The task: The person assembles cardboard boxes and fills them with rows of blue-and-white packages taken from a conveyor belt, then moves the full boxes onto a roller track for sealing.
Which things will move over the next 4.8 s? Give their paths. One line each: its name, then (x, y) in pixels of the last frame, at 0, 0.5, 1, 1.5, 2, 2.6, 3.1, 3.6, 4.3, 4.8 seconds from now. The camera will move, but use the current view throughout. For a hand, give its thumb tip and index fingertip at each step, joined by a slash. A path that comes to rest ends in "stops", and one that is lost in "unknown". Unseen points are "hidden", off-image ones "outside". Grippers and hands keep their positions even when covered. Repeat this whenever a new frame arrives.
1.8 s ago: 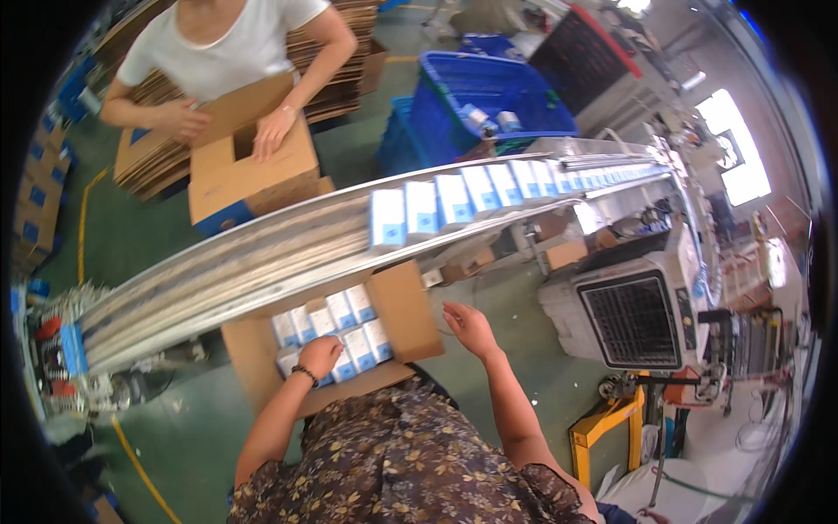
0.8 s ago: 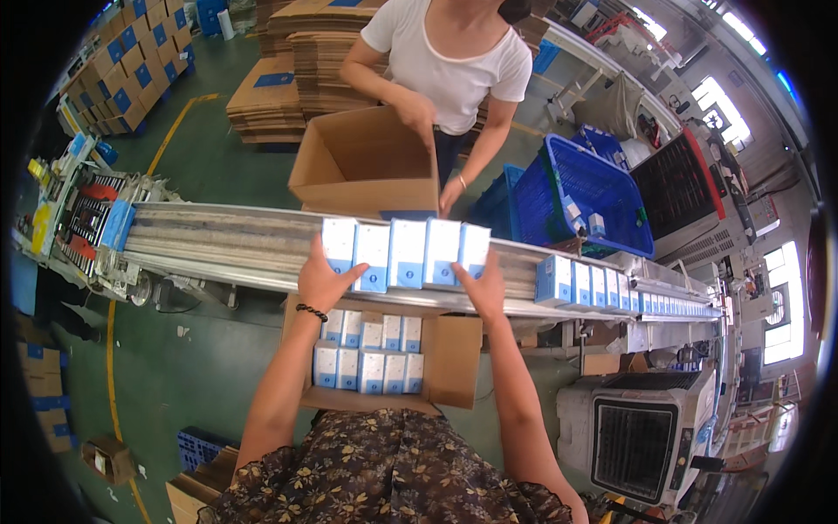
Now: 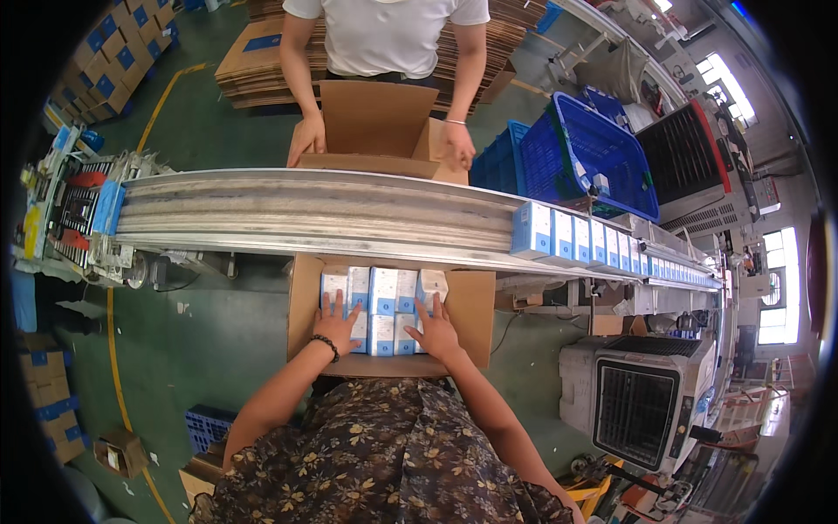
row of five blue-and-white packages: (576, 237) (576, 237) (576, 237) (498, 218) (399, 211) (378, 335) stops
row of five blue-and-white packages: hidden hidden (570, 234) (570, 234) (570, 234) (570, 234) (570, 234) (536, 228) (440, 254) (383, 297)
left hand: (359, 344)/(359, 304) (375, 319)/(382, 296) (368, 320)/(382, 296) (419, 256)/(420, 245) (323, 221)/(298, 204) (322, 351)/(310, 349) (324, 338)/(309, 340) (439, 249)/(430, 233) (358, 294)/(313, 243) (354, 296)/(325, 282)
right hand: (408, 329)/(419, 299) (406, 314)/(409, 295) (569, 269)/(573, 260) (524, 229)/(547, 225) (462, 231)/(497, 198) (442, 350)/(446, 347) (439, 340)/(439, 329) (546, 237)/(561, 232) (497, 298)/(557, 279) (426, 302)/(454, 300)

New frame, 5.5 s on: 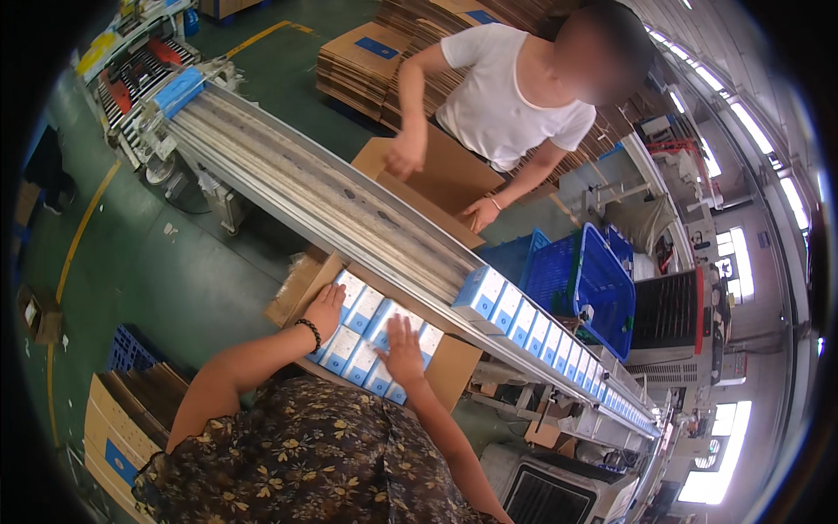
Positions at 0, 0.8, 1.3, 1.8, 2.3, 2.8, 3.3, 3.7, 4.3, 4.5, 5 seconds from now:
brown cardboard box: (376, 343) (370, 338) (374, 337) (373, 337) (330, 318) (147, 276) (81, 188) (137, 95) (144, 63) (146, 59) hidden
left hand: (337, 309)/(345, 293) (285, 305)/(288, 286) (349, 343)/(366, 331) (341, 344)/(344, 316) (278, 269)/(266, 265) (108, 272)/(105, 284) (58, 177)/(50, 186) (135, 89)/(137, 77) (128, 100)/(134, 92) (90, 172)/(99, 170) (119, 153)/(124, 154)
right hand: (380, 348)/(395, 322) (420, 362)/(441, 347) (373, 403)/(388, 370) (398, 362)/(419, 353) (402, 343)/(392, 341) (215, 253)/(225, 267) (139, 174)/(135, 183) (169, 123)/(168, 131) (156, 75)/(166, 76) (151, 78)/(154, 85) (108, 332)/(111, 337)

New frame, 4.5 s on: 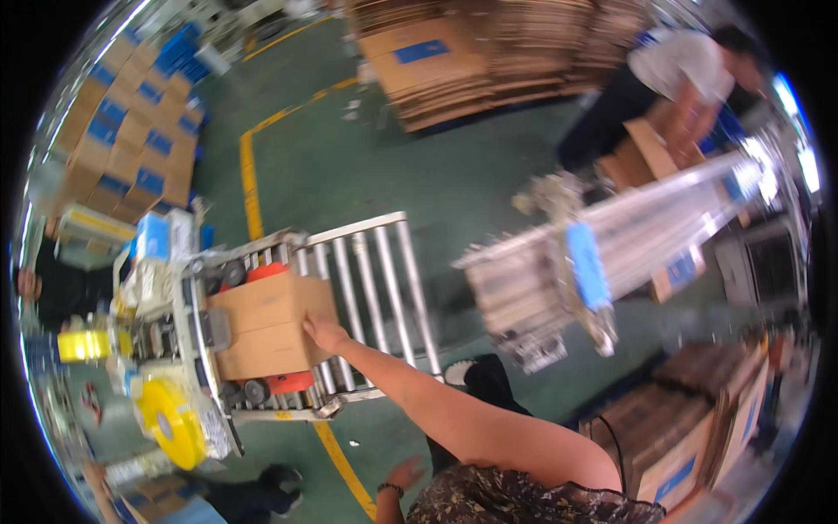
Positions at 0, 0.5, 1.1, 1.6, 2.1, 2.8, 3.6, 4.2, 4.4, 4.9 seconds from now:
left hand: (416, 459)/(412, 444) (384, 405)/(382, 397) (524, 443)/(524, 439) (599, 436)/(600, 432) (578, 441)/(580, 436) (541, 432)/(541, 428) (463, 433)/(462, 431) (524, 412)/(518, 410) (532, 420)/(525, 414) (528, 388)/(519, 389)
right hand: (313, 324)/(323, 321) (601, 459)/(596, 460) (556, 490)/(560, 480) (573, 473)/(575, 465) (552, 481)/(554, 476) (541, 487)/(543, 486) (537, 493)/(534, 493) (557, 513)/(557, 508) (618, 485)/(617, 482) (721, 417)/(733, 408)

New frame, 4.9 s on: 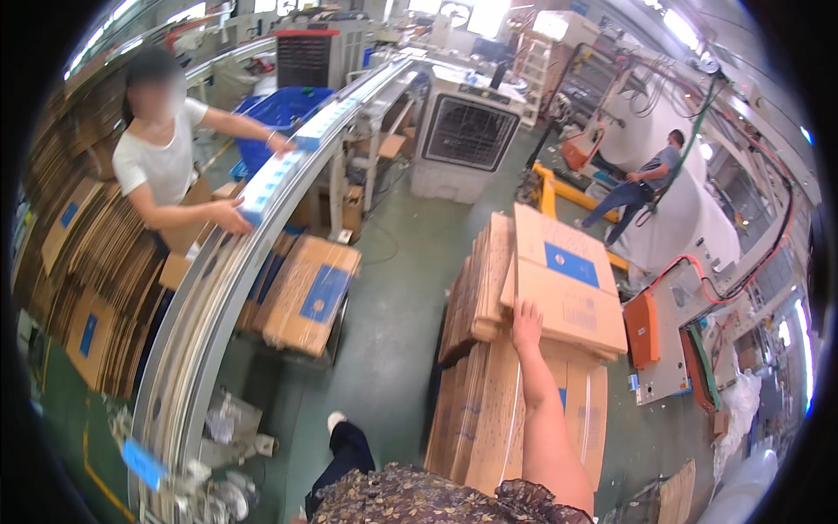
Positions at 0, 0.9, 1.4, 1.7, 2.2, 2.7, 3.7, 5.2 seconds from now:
brown cardboard box with blue label: (567, 278) (558, 241) (441, 152) (325, 168) (332, 206) (331, 177) (333, 185) (316, 192)
left hand: (309, 509)/(308, 514) (336, 369)/(333, 371) (372, 235)/(345, 222) (293, 208)/(283, 222) (311, 212)/(306, 215) (321, 213)/(318, 194) (314, 197)/(301, 187) (277, 234)/(267, 230)
right hand: (519, 326)/(519, 304) (543, 287)/(534, 274) (461, 111)/(454, 109) (381, 123)/(375, 124) (391, 186)/(396, 186) (366, 170)/(360, 171) (346, 181)/(347, 181) (325, 177)/(324, 177)

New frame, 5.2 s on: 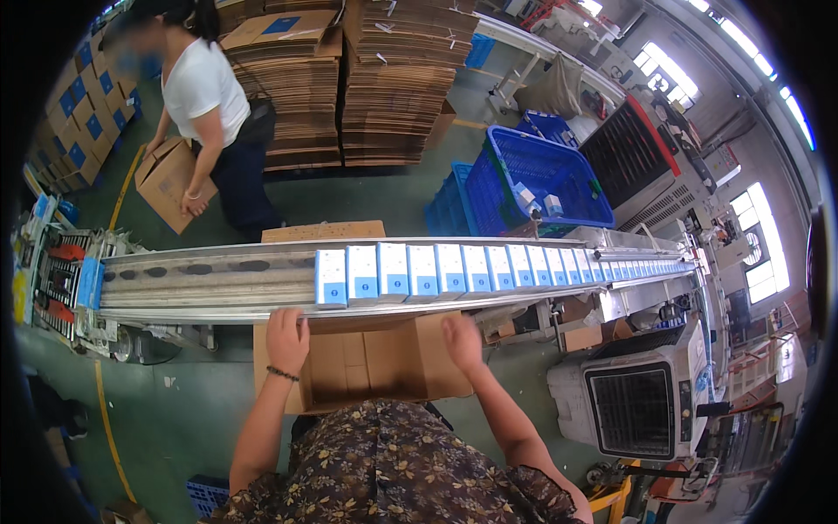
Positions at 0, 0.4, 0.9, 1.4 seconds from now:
row of five blue-and-white packages: (393, 272) (378, 274) (336, 277) (360, 382)
left hand: (305, 324)/(297, 311) (327, 284)/(298, 271) (260, 299)/(219, 259) (346, 416)/(339, 404)
right hand: (445, 326)/(447, 323) (417, 281)/(450, 255) (399, 305)/(447, 261) (439, 384)/(453, 370)

